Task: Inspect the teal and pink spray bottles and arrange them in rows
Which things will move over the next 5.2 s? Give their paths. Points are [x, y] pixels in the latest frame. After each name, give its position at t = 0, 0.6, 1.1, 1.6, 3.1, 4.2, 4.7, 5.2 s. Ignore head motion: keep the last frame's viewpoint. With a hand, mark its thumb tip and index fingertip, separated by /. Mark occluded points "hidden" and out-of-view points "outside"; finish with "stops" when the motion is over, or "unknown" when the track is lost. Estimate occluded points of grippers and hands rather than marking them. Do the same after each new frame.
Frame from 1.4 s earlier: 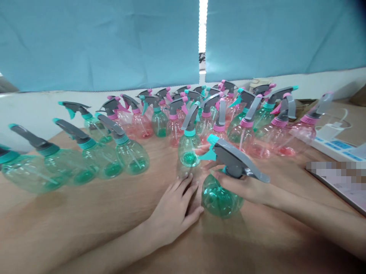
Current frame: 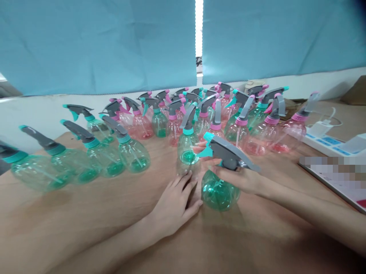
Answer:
teal spray bottle with grey trigger head: [221, 179] [223, 180] [178, 172] [161, 154] [158, 144] stops
teal spray bottle with grey trigger head: [188, 142] [188, 142] [188, 142] [188, 142] [188, 142] [186, 183] [210, 183] [216, 179]
left hand: [201, 203]/[198, 180] [188, 208]/[187, 187] [172, 224]/[173, 214] [182, 233]/[183, 216] [178, 229]/[185, 215] [195, 207]/[184, 169] [225, 212]/[206, 165] unknown
right hand: [211, 167]/[197, 159] [218, 196]/[215, 165] [169, 190]/[181, 173] [149, 166]/[159, 147] [192, 151]/[198, 138] [190, 197]/[185, 176] [191, 173]/[195, 156] [209, 159]/[216, 160]

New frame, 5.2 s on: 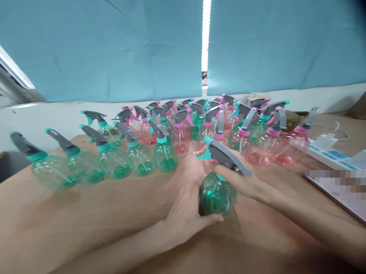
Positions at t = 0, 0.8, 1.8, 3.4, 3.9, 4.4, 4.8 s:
teal spray bottle with grey trigger head: [218, 186] [218, 178] stops
right hand: [213, 165]/[219, 167] [212, 165]/[196, 153] [213, 165]/[202, 159] [215, 167]/[228, 171] [214, 166]/[230, 170] [213, 165]/[205, 162] [211, 166]/[201, 159]

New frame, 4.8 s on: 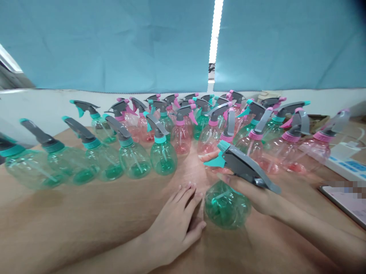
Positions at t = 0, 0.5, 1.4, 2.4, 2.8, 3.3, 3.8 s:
right hand: [218, 176]/[206, 167] [219, 176]/[204, 159] [226, 179]/[227, 181] [223, 176]/[239, 180] [219, 174]/[209, 163] [219, 174]/[208, 158] [218, 179]/[213, 167]

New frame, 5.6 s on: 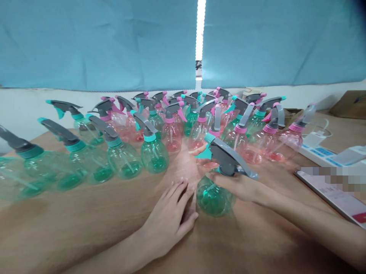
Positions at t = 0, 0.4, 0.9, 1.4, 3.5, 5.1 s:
right hand: [211, 175]/[207, 175] [208, 175]/[193, 153] stops

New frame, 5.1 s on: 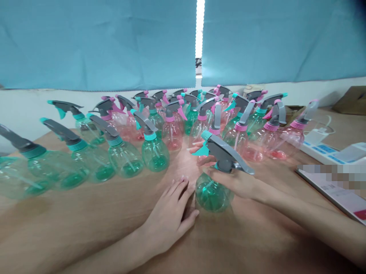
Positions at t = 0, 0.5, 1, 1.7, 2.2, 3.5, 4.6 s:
teal spray bottle with grey trigger head: [216, 180] [216, 180] [216, 181] [216, 183] [206, 174] [181, 144] [183, 142]
pink spray bottle with grey trigger head: [215, 133] [215, 133] [215, 133] [215, 133] [215, 133] [215, 133] [215, 141]
left hand: [196, 212]/[196, 188] [195, 212]/[195, 186] [195, 212]/[195, 187] [195, 210]/[195, 189] [186, 208]/[186, 189] [183, 206]/[187, 192] [183, 201]/[186, 188]
right hand: [208, 171]/[192, 154] [207, 167]/[209, 169] [206, 168]/[203, 164] [207, 194]/[205, 155] [206, 188]/[208, 161] [186, 152]/[186, 131] [207, 144]/[216, 127]

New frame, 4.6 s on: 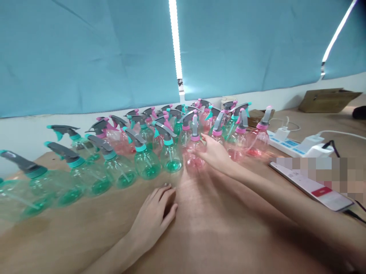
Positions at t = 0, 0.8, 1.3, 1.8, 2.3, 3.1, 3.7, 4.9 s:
pink spray bottle with grey trigger head: [195, 148] [206, 196] [209, 203] [195, 185] [196, 175] [190, 173] hidden [195, 174]
left hand: [174, 203]/[176, 192] [202, 218]/[185, 178] [219, 230]/[204, 182] unknown
right hand: [191, 150]/[198, 135] [215, 205]/[203, 187] [191, 193]/[194, 181] [192, 176]/[200, 176] [191, 171]/[198, 170] [195, 171]/[197, 175] unknown

